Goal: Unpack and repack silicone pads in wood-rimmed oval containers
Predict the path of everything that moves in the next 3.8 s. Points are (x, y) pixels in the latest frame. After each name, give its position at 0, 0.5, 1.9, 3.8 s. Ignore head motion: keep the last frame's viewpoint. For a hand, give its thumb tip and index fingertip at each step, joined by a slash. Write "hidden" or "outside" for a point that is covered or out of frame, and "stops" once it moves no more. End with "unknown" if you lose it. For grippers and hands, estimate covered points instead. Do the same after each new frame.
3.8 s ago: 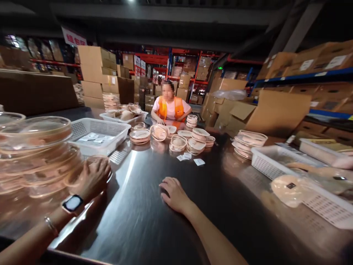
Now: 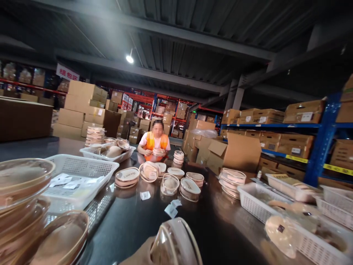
wood-rimmed oval containers with clear lids: (175, 244) (165, 224) (170, 222) hidden
left hand: outside/(172, 245) (158, 236)/(156, 206) (149, 233)/(162, 223) unknown

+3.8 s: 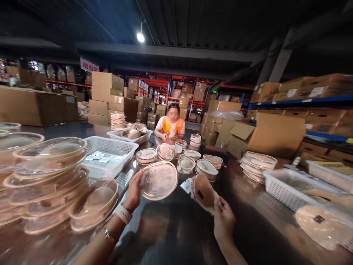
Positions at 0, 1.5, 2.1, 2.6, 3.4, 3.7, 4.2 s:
wood-rimmed oval containers with clear lids: hidden (184, 205) (163, 186) (146, 182) stops
plain beige silicone pad: hidden (201, 184) (201, 184) (194, 191) (180, 205) (181, 208) (174, 215)
small white packet: hidden hidden (194, 205) (164, 171) stops

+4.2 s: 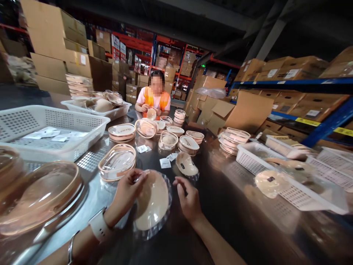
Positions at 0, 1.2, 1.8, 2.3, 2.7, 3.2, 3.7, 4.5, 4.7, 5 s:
beige silicone pad with black label: (187, 165) (153, 185) (159, 204) (160, 207) (166, 198) (150, 227) (154, 235) (157, 234) (157, 236) (155, 237)
plain beige silicone pad: (151, 201) (125, 246) stops
right hand: (178, 185)/(173, 180) (164, 217)/(160, 215) (175, 209)/(167, 210) (171, 207)/(161, 210) (173, 203)/(166, 204) (178, 206)/(169, 203) (169, 203)/(164, 204) (168, 202)/(164, 203) (167, 205)/(163, 205) (166, 207)/(164, 208)

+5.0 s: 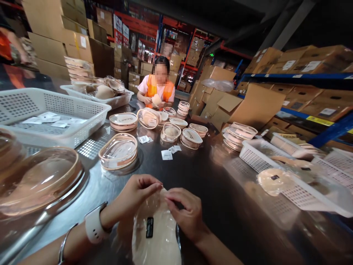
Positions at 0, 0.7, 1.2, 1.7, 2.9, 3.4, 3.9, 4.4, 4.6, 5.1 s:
beige silicone pad with black label: (156, 232) (178, 226) (189, 221) (166, 212) (163, 218) (175, 234) (186, 242) (168, 247) (166, 245) (191, 249)
plain beige silicone pad: (125, 237) (142, 222) (144, 223) hidden hidden (135, 229) (135, 232) (150, 238) (149, 238) (122, 234)
left hand: (162, 184)/(161, 189) (154, 176)/(155, 182) (158, 193)/(160, 193) (155, 195)/(158, 195) unknown
right hand: (168, 199)/(165, 200) (176, 183)/(174, 187) (171, 184)/(170, 189) (160, 197)/(160, 202) (156, 201)/(153, 204) (163, 193)/(162, 200) (166, 198)/(168, 206) (168, 203)/(166, 210) (169, 203)/(166, 212) (167, 207)/(168, 215)

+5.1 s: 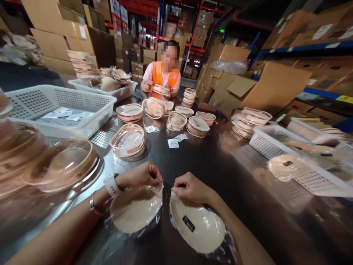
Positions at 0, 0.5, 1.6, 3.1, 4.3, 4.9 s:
beige silicone pad with black label: (197, 224) (202, 233) (188, 184) (190, 207) hidden (189, 239)
plain beige silicone pad: (136, 209) (131, 246) (166, 157) (149, 213) hidden hidden
left hand: (161, 184)/(162, 185) (165, 231)/(165, 216) (166, 160)/(162, 158) (172, 190)/(170, 187) (164, 190)/(166, 197) (163, 191)/(168, 197)
right hand: (174, 189)/(176, 196) (174, 223)/(179, 229) (204, 163)/(199, 161) (175, 175)/(172, 183) (175, 188)/(174, 201) (175, 190)/(174, 202)

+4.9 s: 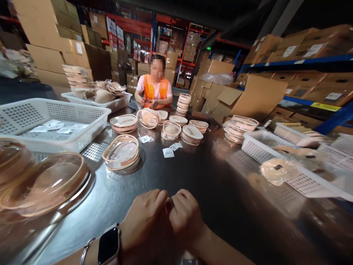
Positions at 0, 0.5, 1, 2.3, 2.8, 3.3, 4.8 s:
beige silicone pad with black label: (186, 258) (181, 250) (184, 235) (150, 166) (165, 173) (159, 163) (168, 168)
plain beige silicone pad: hidden hidden (151, 230) (146, 213) (165, 220) (160, 222) (156, 234)
small white packet: (168, 152) (168, 152) (168, 152) (168, 152) (168, 152) hidden (179, 182)
left hand: (158, 204)/(163, 211) (166, 205)/(165, 207) (163, 196)/(161, 192) (156, 183)/(158, 189) (164, 194)/(169, 193) (156, 170)/(164, 176) (161, 177)/(161, 193)
right hand: (171, 202)/(169, 217) (172, 198)/(168, 209) (166, 198)/(164, 202) (192, 162)/(187, 161) unknown

